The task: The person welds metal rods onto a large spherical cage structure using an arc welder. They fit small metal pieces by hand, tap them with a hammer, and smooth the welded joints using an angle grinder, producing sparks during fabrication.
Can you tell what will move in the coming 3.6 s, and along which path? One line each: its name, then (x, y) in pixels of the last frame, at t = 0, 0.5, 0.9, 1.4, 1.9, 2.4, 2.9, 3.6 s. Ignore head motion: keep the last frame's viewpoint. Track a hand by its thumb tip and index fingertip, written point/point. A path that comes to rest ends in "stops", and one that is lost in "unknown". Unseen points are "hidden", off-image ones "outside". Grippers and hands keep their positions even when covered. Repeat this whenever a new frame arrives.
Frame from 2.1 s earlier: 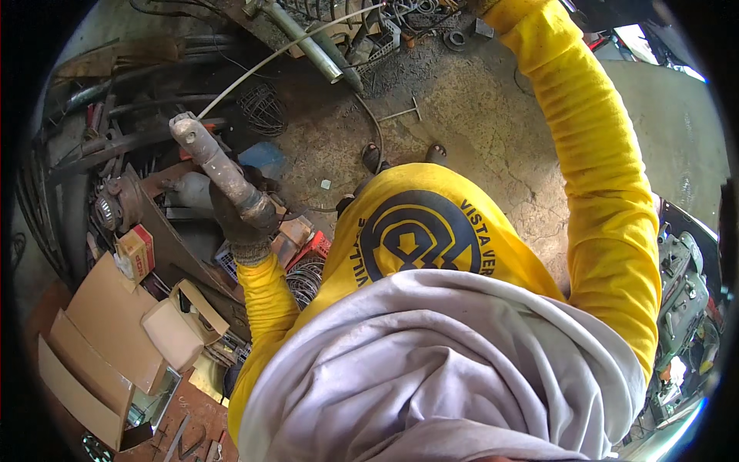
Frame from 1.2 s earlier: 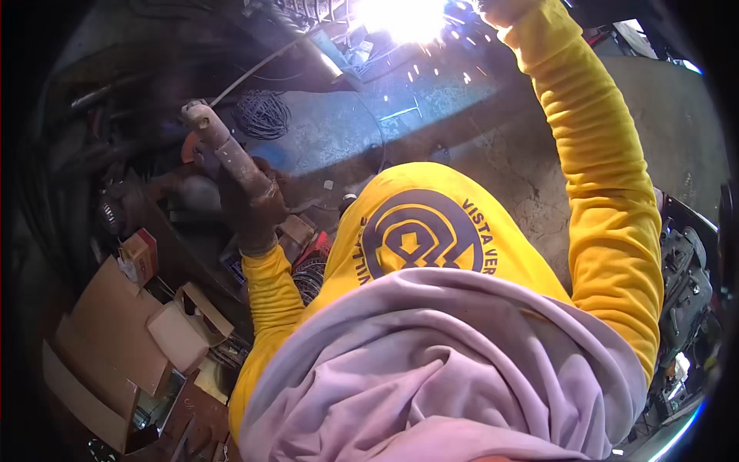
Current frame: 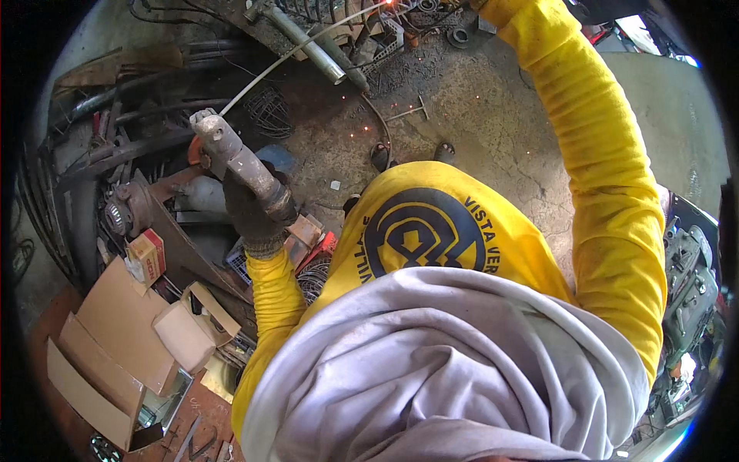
welding electrode holder with rod: (238, 162) (237, 162) (218, 190) (234, 175) (243, 165) (243, 166) (244, 173) (222, 178)
left hand: (283, 179)/(259, 165) (271, 184)/(245, 164) (240, 183)/(194, 165) (277, 194)/(255, 180) (286, 184)/(256, 168) (249, 188)/(252, 162) (248, 196)/(245, 169) (259, 198)/(237, 180)

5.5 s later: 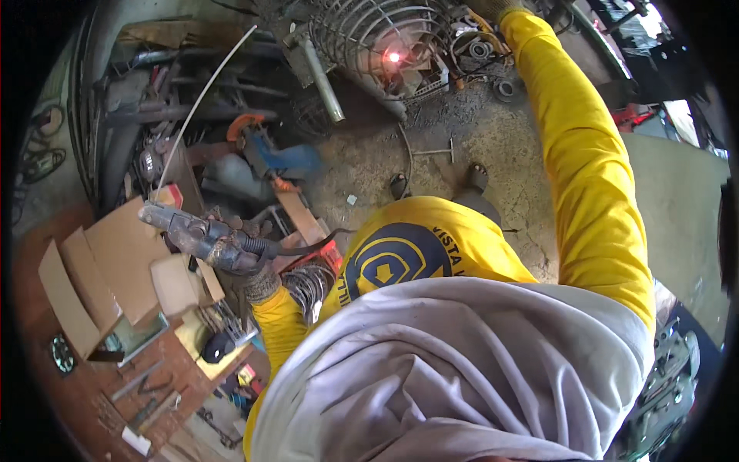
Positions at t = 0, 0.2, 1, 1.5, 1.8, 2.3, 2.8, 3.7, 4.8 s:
welding electrode holder with rod: (202, 237) (203, 242) (675, 100) hidden hidden hidden hidden (634, 10) (634, 10)
left hand: (234, 237)/(212, 220) (261, 245)/(241, 212) (638, 114)/(628, 76) (399, 181)/(387, 170) (376, 242)/(367, 238) (384, 242)/(378, 241) (384, 241)/(375, 239) (568, 402)/(615, 369) outside
right hand: outside outside (616, 115)/(597, 87) unknown

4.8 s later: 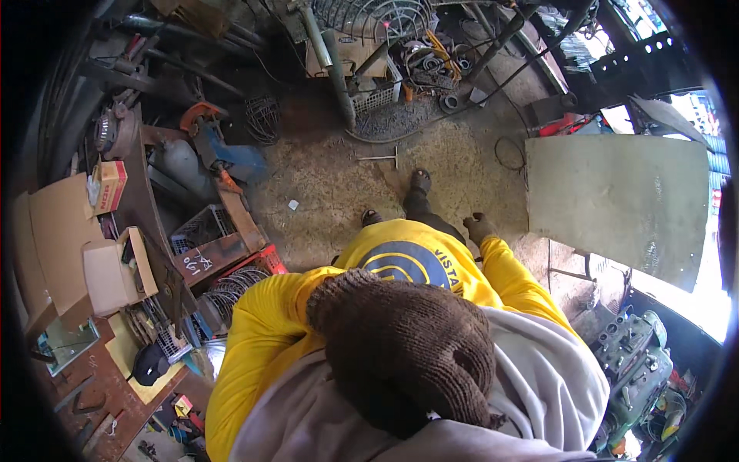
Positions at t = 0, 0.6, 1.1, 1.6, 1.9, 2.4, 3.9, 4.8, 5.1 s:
steel hammer with pipe handle: (313, 32) (313, 32) (313, 32) (299, 20) (365, 31) (385, 90) (411, 81) (402, 100) (403, 91)
rounded metal rod cage: (372, 14) (372, 14) (372, 14) (372, 14) (372, 14) (355, 25) (343, 33) (316, 19) (316, 17)
left hand: (416, 436)/(468, 430) (433, 191)/(430, 175) (303, 66)/(302, 73) (319, 61)/(322, 63) (363, 130)/(370, 115) outside outside outside outside
right hand: (465, 217)/(475, 213) (467, 216)/(472, 213) (459, 160)/(463, 155) (357, 73)/(364, 61) (341, 56)/(356, 48) (375, 109)/(387, 83) (407, 79)/(392, 84) (402, 98)/(386, 103) (412, 78)/(393, 77)

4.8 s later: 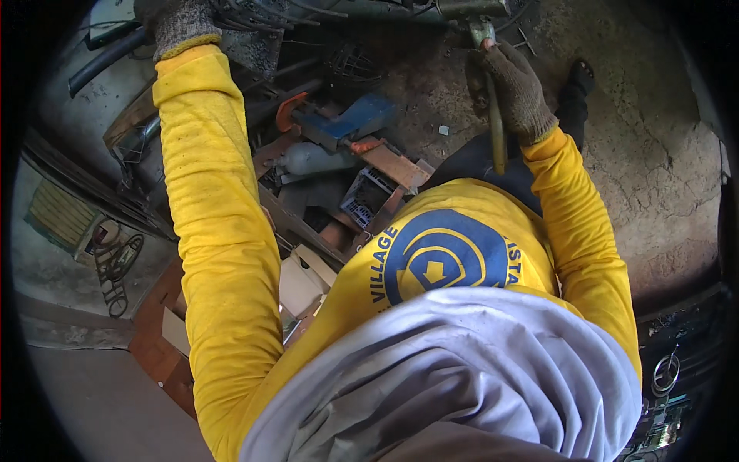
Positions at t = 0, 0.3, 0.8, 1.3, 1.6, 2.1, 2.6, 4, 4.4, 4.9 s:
steel hammer with pipe handle: (486, 52) (478, 49) (463, 48) (505, 18) outside outside outside (585, 76) (555, 76) (464, 13)
rounded metal rod cage: (268, 12) (265, 11) (264, 10) (274, 3) (281, 3) (279, 10) (283, 10) outside stops
right hand: (484, 36)/(466, 49) (474, 6)/(444, 15) (442, 8)/(417, 26) outside outside outside outside (573, 80)/(574, 72) (547, 91)/(550, 61) (480, 40)/outside

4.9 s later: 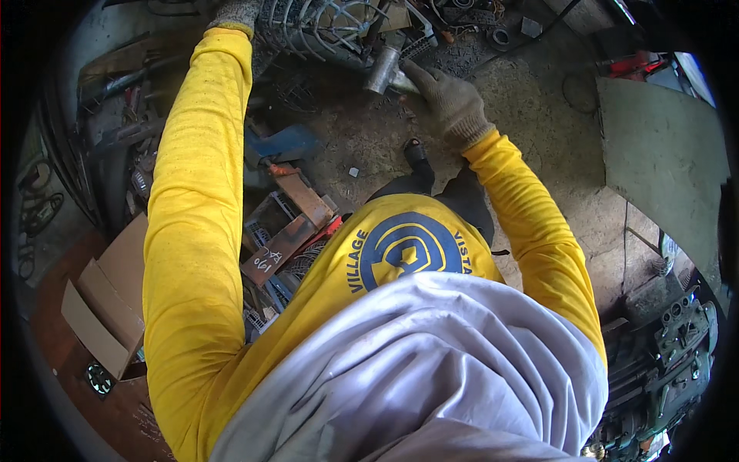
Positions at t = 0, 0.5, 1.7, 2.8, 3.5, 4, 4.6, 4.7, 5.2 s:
steel hammer with pipe handle: (402, 79) (473, 108) (413, 27) outside (212, 6) (212, 6) (212, 6) (212, 6) hidden
rounded metal rod cage: (318, 25) (344, 17) outside outside outside outside outside outside outside
small white chalk piece: hidden hidden (230, 27) (230, 27) (236, 23) (240, 20) (355, 103) (355, 95) (376, 41)
left hand: outside outside (475, 115)/(458, 75) outside (261, 6)/(258, 2) (240, 20)/(243, 15) (350, 100)/(356, 85) (344, 96)/(354, 77) outside
right hand: (405, 99)/(407, 64) (466, 117)/(477, 106) (434, 47)/(433, 12) (404, 100)/(411, 86) (384, 87)/(396, 73) (386, 95)/(395, 79) (355, 115)/(362, 94) (355, 105)/(360, 89) (368, 50)/(384, 41)

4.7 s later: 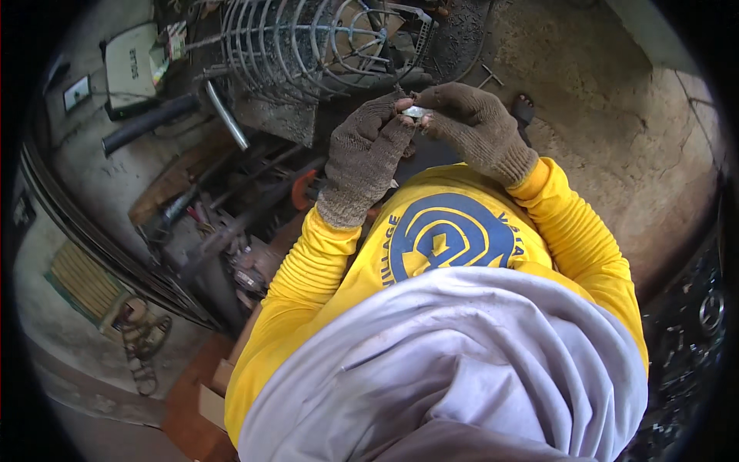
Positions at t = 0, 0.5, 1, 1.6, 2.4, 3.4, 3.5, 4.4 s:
rounded metal rod cage: (303, 46) (298, 25) stops
small white chalk piece: (415, 112) (397, 51) (387, 52) (391, 68) (373, 107) (381, 93) (382, 87) (375, 94)
left hand: (405, 119)/(402, 96) (229, 61)/(198, 51) (248, 77)/(212, 50) (257, 53)/(221, 44) (246, 58)/(214, 46) (234, 63)/(214, 42) stops
right hand: (422, 122)/(415, 103) (397, 63)/(403, 46) (394, 63)/(403, 46) (401, 81)/(404, 67) (387, 113)/(388, 97) (387, 107)/(393, 93) (385, 103)/(392, 88) (381, 109)/(385, 98)

